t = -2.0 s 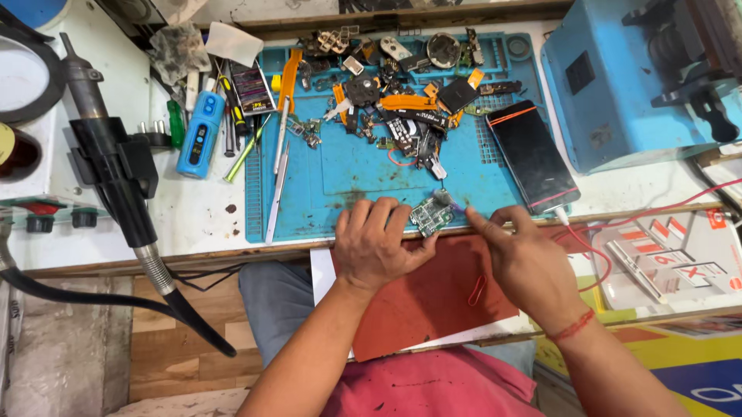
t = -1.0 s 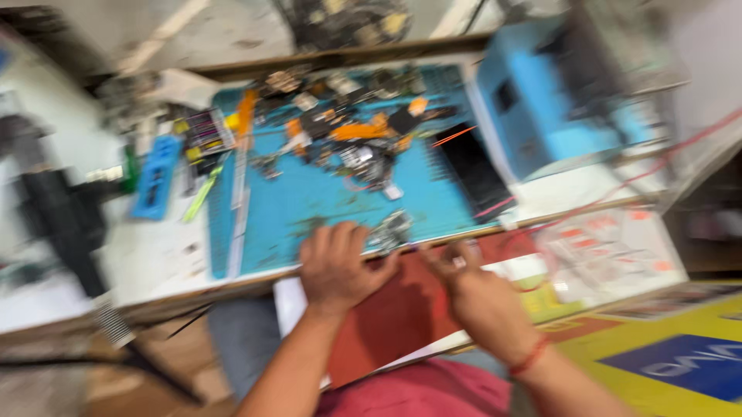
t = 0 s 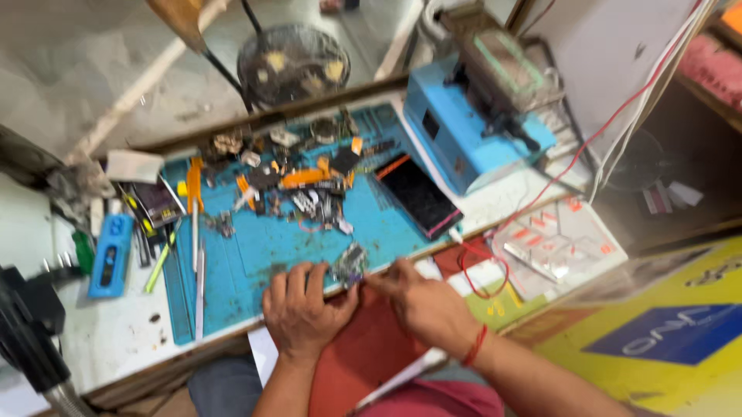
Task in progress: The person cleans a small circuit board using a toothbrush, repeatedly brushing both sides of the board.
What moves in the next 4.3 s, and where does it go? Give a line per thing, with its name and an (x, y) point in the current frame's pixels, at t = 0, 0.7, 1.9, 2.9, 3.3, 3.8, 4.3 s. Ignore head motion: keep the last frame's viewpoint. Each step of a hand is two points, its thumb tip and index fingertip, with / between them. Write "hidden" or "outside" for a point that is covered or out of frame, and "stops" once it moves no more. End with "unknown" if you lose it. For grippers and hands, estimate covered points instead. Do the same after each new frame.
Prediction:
small green circuit board: (349, 263) (339, 269) (334, 266) stops
purple toothbrush: (363, 277) (347, 293) (352, 278) (356, 266) (357, 276) (373, 270) (353, 278)
left hand: (353, 282)/(323, 265) (342, 289)/(314, 270) stops
right hand: (396, 287)/(373, 264) (385, 304)/(361, 278) (383, 289)/(358, 267) (383, 286)/(354, 264) (389, 287)/(367, 267) (400, 284)/(374, 263) (385, 293)/(361, 271)

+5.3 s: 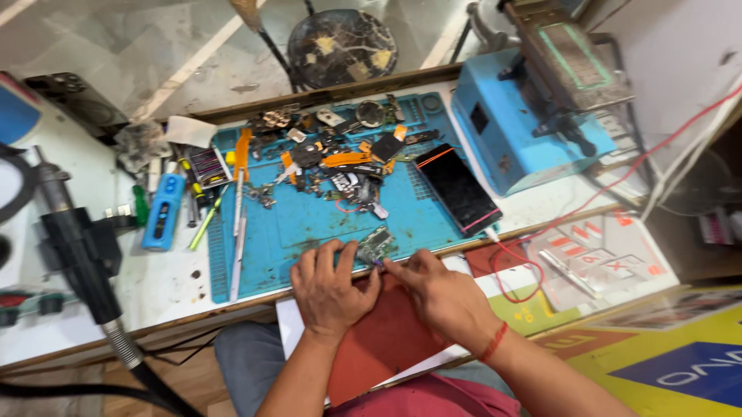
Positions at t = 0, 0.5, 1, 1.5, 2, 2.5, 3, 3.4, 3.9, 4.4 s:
purple toothbrush: (384, 263) (377, 265) (379, 262) (391, 262) (392, 259) (395, 256) (395, 257) (398, 251) (393, 266) (399, 261)
right hand: (411, 281)/(391, 254) (406, 282)/(388, 256) (406, 279)/(387, 252) (421, 288)/(392, 253) stops

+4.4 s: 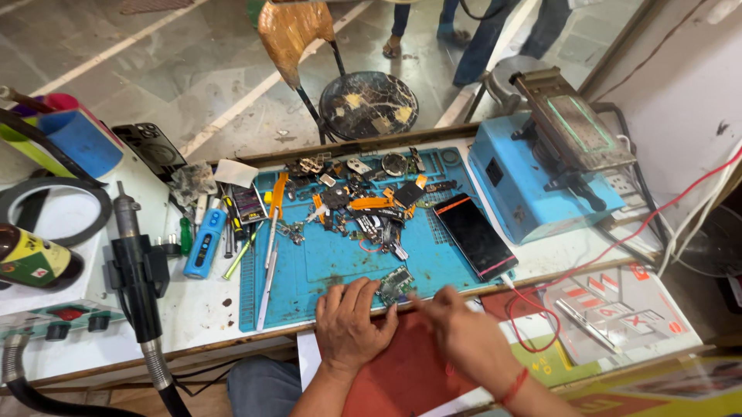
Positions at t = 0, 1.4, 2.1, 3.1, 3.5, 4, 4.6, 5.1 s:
purple toothbrush: (414, 298) (409, 296) (403, 295) (407, 307) (409, 281) (418, 283) (399, 304) (418, 301)
right hand: (437, 321)/(415, 288) (427, 325)/(410, 295) (428, 317)/(403, 296) (435, 323)/(415, 304) (442, 310)/(415, 284) (433, 322)/(416, 290) (427, 328)/(408, 295) (439, 332)/(422, 300)

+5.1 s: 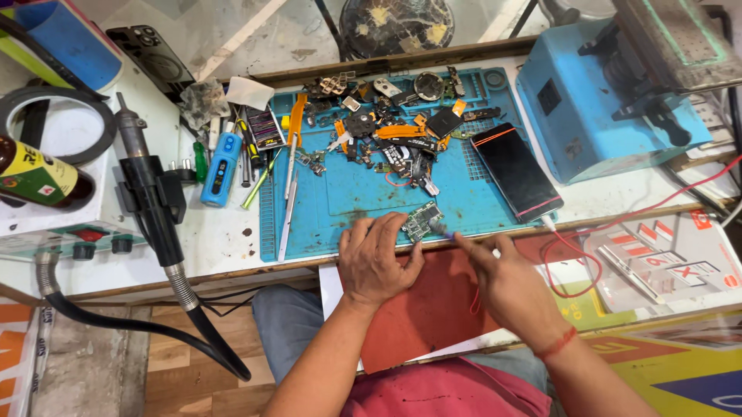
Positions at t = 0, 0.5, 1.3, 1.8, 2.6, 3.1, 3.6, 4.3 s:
purple toothbrush: (452, 234) (437, 230) (447, 220) (448, 226) (440, 242) (422, 232) (433, 243) (449, 223)
right hand: (472, 267)/(457, 234) (452, 265)/(438, 231) (468, 251)/(452, 230) (467, 247)/(448, 227) (468, 263)/(441, 238) (460, 260)/(432, 235) (462, 265)/(443, 240) (474, 256)/(449, 232)

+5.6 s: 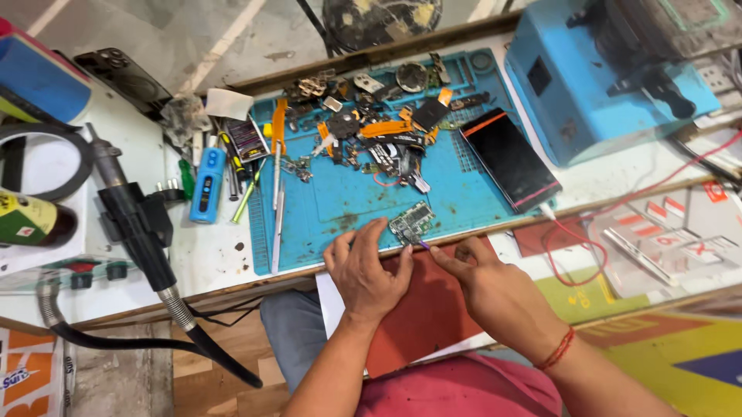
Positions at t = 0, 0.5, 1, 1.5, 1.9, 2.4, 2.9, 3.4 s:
purple toothbrush: (425, 246) (407, 224) (439, 226) (448, 230) (434, 234) (437, 233) (446, 239) (435, 229)
right hand: (448, 267)/(425, 240) (435, 262)/(418, 234) (455, 261)/(437, 232) (476, 258)/(446, 226) (451, 262)/(432, 235) (458, 265)/(439, 238) (469, 268)/(450, 241) (463, 253)/(438, 230)

